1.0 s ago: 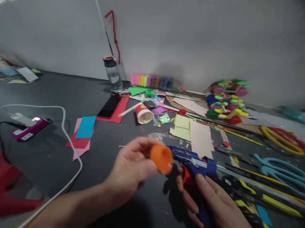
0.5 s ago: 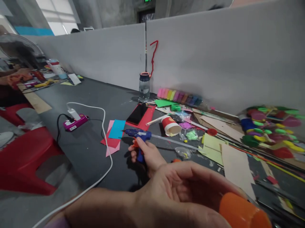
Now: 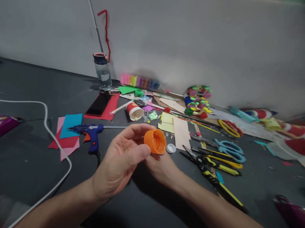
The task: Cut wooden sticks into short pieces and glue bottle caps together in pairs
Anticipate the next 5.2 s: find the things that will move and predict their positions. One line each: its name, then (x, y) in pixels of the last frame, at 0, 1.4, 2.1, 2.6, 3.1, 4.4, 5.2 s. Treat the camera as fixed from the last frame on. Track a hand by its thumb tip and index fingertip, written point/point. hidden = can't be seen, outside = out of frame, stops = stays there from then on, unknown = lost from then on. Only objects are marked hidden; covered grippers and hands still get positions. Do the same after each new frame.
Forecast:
orange bottle cap: (155, 142) (170, 158) (171, 162) (172, 163) (172, 163) (171, 162) (169, 164)
white bottle cap: (171, 149) (188, 144) (183, 152) (182, 151) stops
left hand: (154, 142)/(154, 128) (168, 161)/(170, 150) (172, 166)/(171, 155) (173, 167)/(172, 156) (175, 166)/(173, 155) (172, 164)/(170, 156) (175, 167)/(171, 161)
right hand: (139, 148)/(142, 144) (176, 166)/(178, 157) (175, 176)/(181, 160) (175, 175)/(181, 159) (175, 176)/(180, 160) (179, 177)/(179, 155) (175, 172)/(178, 160)

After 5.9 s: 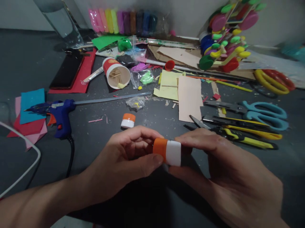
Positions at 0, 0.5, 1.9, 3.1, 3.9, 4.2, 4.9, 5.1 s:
left hand: (168, 154)/(165, 142) (168, 154)/(166, 144) (163, 143)/(164, 141) (171, 160)/(170, 151) (171, 156)/(169, 150) (164, 144)/(165, 150) (170, 165)/(166, 151) (172, 164)/(166, 150)
right hand: (169, 165)/(176, 147) (169, 163)/(174, 147) (173, 158)/(173, 144) (171, 159)/(175, 146) (169, 160)/(174, 151) (175, 160)/(175, 137) (171, 156)/(168, 143) (171, 154)/(167, 145)

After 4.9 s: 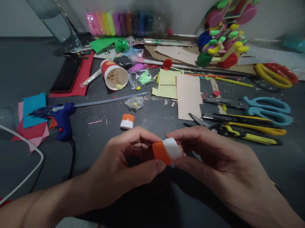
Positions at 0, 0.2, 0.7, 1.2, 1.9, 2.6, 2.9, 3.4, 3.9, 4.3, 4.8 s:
orange bottle cap: (161, 153) (160, 153) (158, 152) (160, 153) (158, 153) (155, 153) (159, 163) (157, 159) (161, 156) (156, 154) (156, 155)
white bottle cap: (173, 149) (172, 150) (170, 151) (172, 152) (172, 153) (169, 154) (170, 154) (171, 154) (174, 153) (171, 155) (170, 155)
left hand: (168, 163)/(165, 150) (170, 162)/(164, 148) (171, 160)/(167, 154) (169, 158)/(170, 153) (171, 159)/(163, 153) (169, 158)/(161, 153) (162, 144)/(166, 153) (166, 157)/(168, 145) (166, 170)/(168, 143) (168, 171)/(165, 147) (170, 170)/(166, 148)
right hand: (169, 154)/(166, 142) (168, 152)/(165, 144) (167, 153)/(164, 146) (171, 156)/(167, 146) (170, 160)/(166, 150) (167, 161)/(166, 149) (165, 167)/(165, 148) (165, 169)/(162, 136) (171, 164)/(167, 144) (170, 166)/(165, 145) (171, 164)/(164, 146)

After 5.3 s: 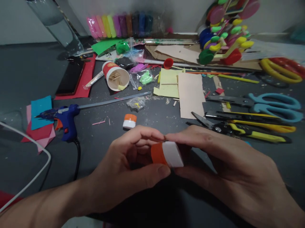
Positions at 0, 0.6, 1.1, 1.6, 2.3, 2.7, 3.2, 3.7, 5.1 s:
white bottle cap: (173, 154) (173, 153) (171, 153) (174, 154) (174, 155) (173, 155) (174, 155) (173, 155) (187, 148)
left hand: (172, 169)/(168, 142) (173, 165)/(168, 146) (171, 163)/(167, 148) (173, 168)/(172, 146) (174, 167)/(170, 148) (173, 163)/(170, 147) (173, 166)/(172, 148) (174, 166)/(173, 146) (171, 167)/(166, 143)
right hand: (178, 164)/(170, 145) (178, 165)/(169, 148) (177, 161)/(170, 147) (178, 161)/(172, 147) (179, 160)/(172, 146) (178, 161)/(173, 150) (178, 163)/(172, 148) (179, 160)/(174, 147) (185, 153)/(184, 139)

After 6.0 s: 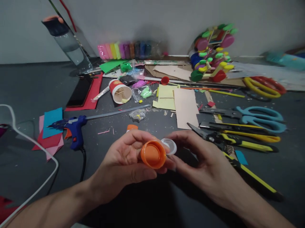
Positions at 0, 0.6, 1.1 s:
orange bottle cap: (153, 155) (155, 162) hidden
left hand: (160, 173)/(156, 141) (163, 188)/(153, 149) unknown
right hand: (168, 152)/(166, 143) (173, 147)/(166, 140) unknown

